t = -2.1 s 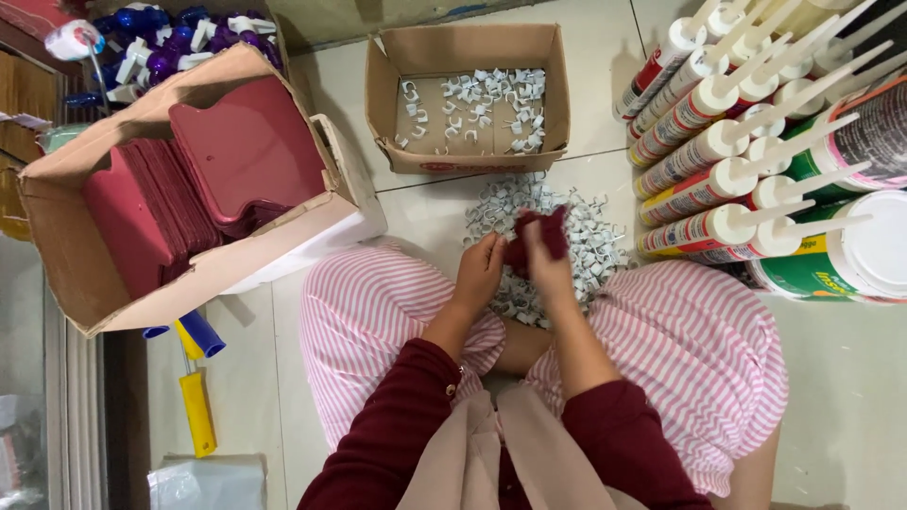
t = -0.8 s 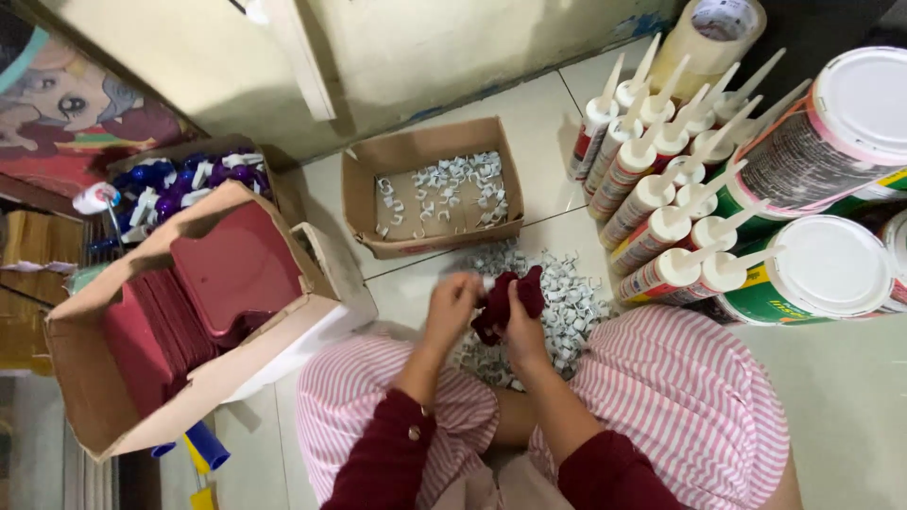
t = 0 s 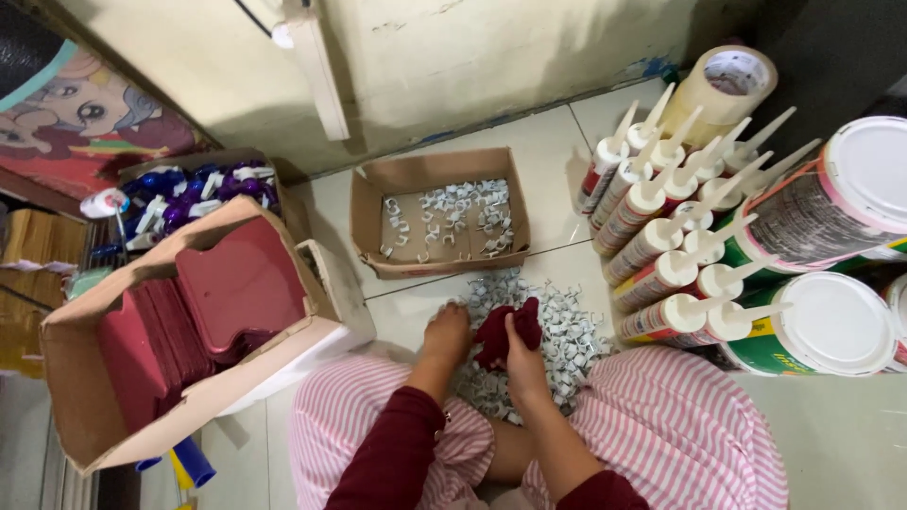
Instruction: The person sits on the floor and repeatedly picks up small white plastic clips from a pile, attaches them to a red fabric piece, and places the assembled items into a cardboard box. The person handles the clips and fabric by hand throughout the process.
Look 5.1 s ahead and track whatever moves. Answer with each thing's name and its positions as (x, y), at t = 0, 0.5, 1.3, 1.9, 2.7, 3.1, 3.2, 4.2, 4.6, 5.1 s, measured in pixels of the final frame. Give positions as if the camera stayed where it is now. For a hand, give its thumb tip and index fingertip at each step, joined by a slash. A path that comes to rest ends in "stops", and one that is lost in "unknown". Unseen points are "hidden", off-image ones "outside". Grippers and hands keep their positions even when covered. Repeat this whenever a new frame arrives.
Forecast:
dark red cloth: (506, 331) (514, 338) (495, 358) (520, 342) (516, 343) (546, 331) (513, 336) (537, 319) (567, 310) (547, 314)
small white plastic clip: hidden (469, 336) (478, 346) (485, 355) (484, 350) (473, 345) (469, 338) (486, 352) hidden hidden
left hand: (466, 331)/(460, 317) (473, 345)/(474, 332) (483, 371)/(491, 369) (478, 350)/(487, 359) (477, 342)/(482, 363) (463, 337)/(465, 359) (460, 335)/(469, 356) (479, 337)/(468, 360) (465, 282)/(467, 283) (458, 357)/(456, 349)
right hand: (507, 310)/(500, 328) (514, 330)/(509, 335) (494, 367)/(495, 343) (520, 351)/(534, 329) (518, 335)/(527, 332) (533, 306)/(554, 322) (503, 320)/(524, 329) (538, 311)/(541, 307) (573, 288)/(577, 292) (539, 299)/(548, 302)

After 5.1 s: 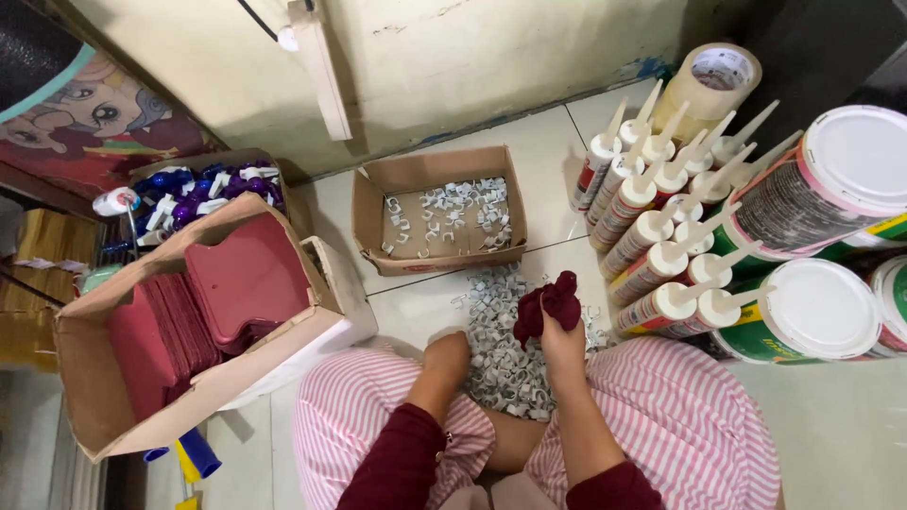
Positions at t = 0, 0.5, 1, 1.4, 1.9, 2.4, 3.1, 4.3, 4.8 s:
dark red cloth: (548, 307) (487, 329) (501, 325) (528, 315) (493, 333) (533, 318) (511, 324) (525, 321) (497, 329)
small white plastic clip: hidden hidden hidden (494, 321) (481, 319) (470, 317) hidden (500, 330) hidden
left hand: (462, 352)/(461, 345) (480, 324)/(481, 305) (493, 339)/(489, 311) (489, 328)/(477, 299) (484, 319)/(487, 335) (462, 313)/(471, 329) (494, 331)/(501, 346) (489, 339)/(490, 352) (490, 330)/(493, 355)
right hand: (541, 292)/(550, 296) (483, 338)/(492, 309) (500, 334)/(500, 302) (513, 297)/(528, 307) (497, 336)/(492, 325) (532, 319)/(533, 308) (505, 327)/(510, 327) (528, 325)/(526, 326) (498, 337)/(503, 333)

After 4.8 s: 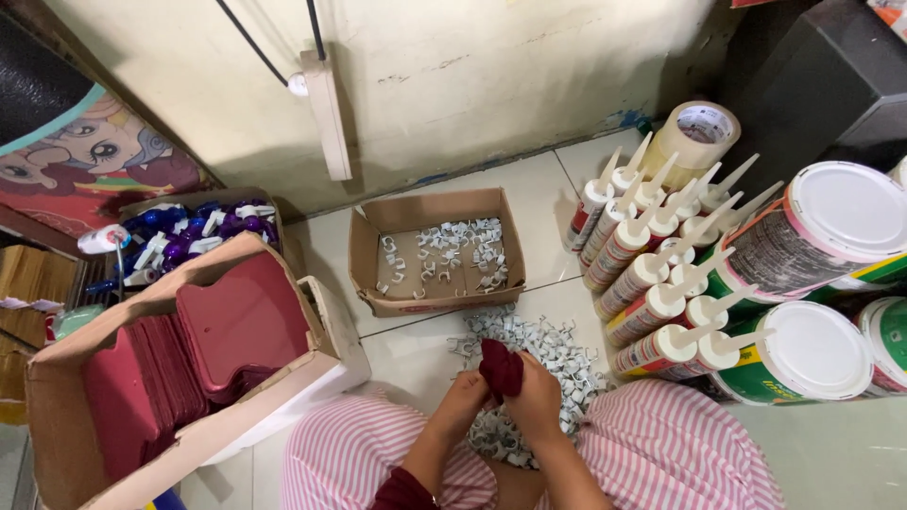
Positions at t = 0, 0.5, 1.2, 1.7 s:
dark red cloth: (500, 368) (558, 353) (523, 349) (511, 359)
left hand: (493, 369)/(496, 395) (491, 365)/(490, 381) (473, 402)/(468, 380) (493, 406)/(485, 394)
right hand: (502, 376)/(507, 372) (568, 336)/(570, 336) (517, 355)/(516, 345) (508, 370)/(510, 356)

